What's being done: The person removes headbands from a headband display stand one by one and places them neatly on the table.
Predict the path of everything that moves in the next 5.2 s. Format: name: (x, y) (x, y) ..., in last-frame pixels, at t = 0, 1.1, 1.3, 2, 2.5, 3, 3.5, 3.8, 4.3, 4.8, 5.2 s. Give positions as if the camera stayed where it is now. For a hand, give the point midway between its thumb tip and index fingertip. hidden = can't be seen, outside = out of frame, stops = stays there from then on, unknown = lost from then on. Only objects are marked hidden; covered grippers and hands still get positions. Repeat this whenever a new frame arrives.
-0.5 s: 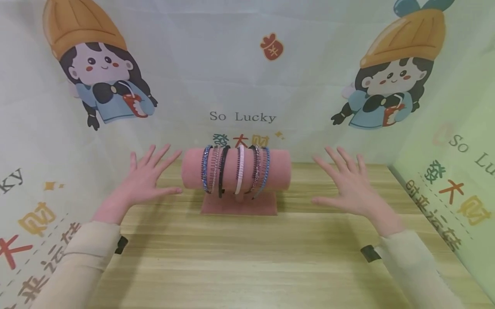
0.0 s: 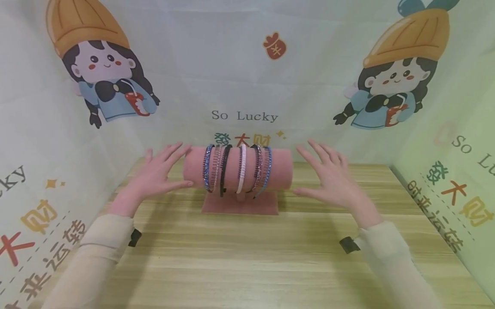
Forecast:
blue rhinestone headband: (269, 164) (269, 164) (269, 164) (270, 163) (272, 163) (275, 161) (281, 147) (275, 160) (274, 160) (277, 161) (281, 158)
right hand: (286, 168) (261, 153) (260, 152) (260, 160) (261, 162) (264, 163) (268, 163) (267, 162) (264, 161) (264, 162) (269, 160)

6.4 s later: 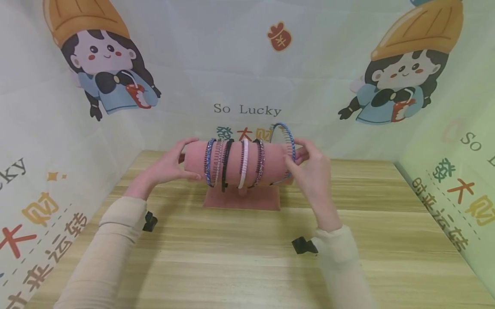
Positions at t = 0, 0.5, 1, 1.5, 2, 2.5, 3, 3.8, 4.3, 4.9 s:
blue rhinestone headband: (291, 148) (293, 146) (297, 141) (300, 138) (305, 130) (311, 118) (321, 109) (325, 120) (320, 142) (316, 158)
right hand: (280, 148) (283, 147) (292, 141) (297, 136) (304, 130) (316, 118) (329, 106) (331, 113) (323, 132) (317, 148)

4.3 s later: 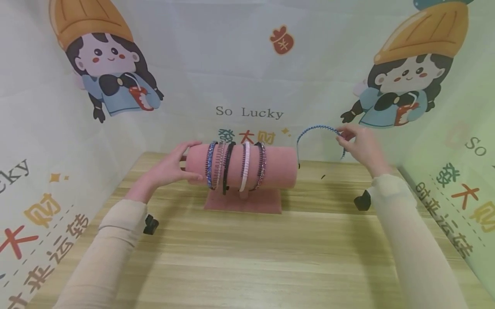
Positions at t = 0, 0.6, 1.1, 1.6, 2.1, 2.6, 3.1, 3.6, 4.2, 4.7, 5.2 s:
blue rhinestone headband: (322, 145) (318, 161) (313, 173) (310, 176) (313, 183) (310, 185) (308, 186) stops
right hand: (325, 135) (319, 151) (312, 162) (309, 166) (310, 172) (308, 177) (307, 179) (308, 178) (308, 176) (309, 172) (307, 159)

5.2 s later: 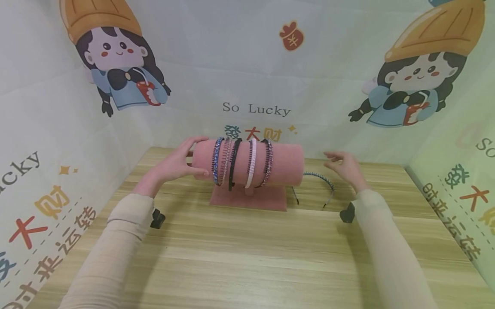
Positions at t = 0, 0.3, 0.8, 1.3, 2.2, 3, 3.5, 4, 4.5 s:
right hand: (313, 158) (312, 150) (311, 141) (306, 134) (287, 135) (270, 142) (265, 146) (262, 151) (257, 153)

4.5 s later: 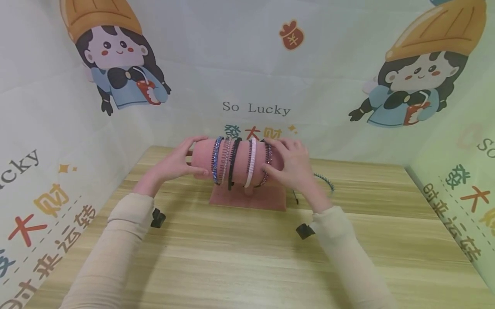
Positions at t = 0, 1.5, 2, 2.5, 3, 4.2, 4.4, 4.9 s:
black toothed headband with purple rhinestones: (269, 158) (273, 156) (274, 155) (273, 155) (272, 155) (274, 151) (275, 149) (277, 147)
right hand: (257, 152) (264, 151) (264, 152) (264, 152) (263, 152) (266, 148) (267, 147) (269, 143)

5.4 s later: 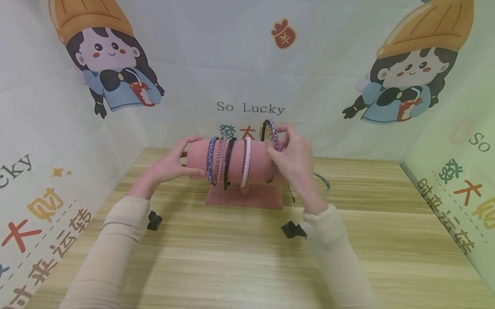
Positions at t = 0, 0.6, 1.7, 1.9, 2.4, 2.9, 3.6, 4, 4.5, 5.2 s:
black toothed headband with purple rhinestones: (273, 143) (277, 139) (282, 135) (284, 133) (289, 130) (292, 127) (301, 128) (313, 137) (331, 141) (351, 145)
right hand: (265, 139) (271, 136) (276, 132) (279, 131) (284, 127) (289, 125) (307, 121) (320, 123) (330, 124) (342, 128)

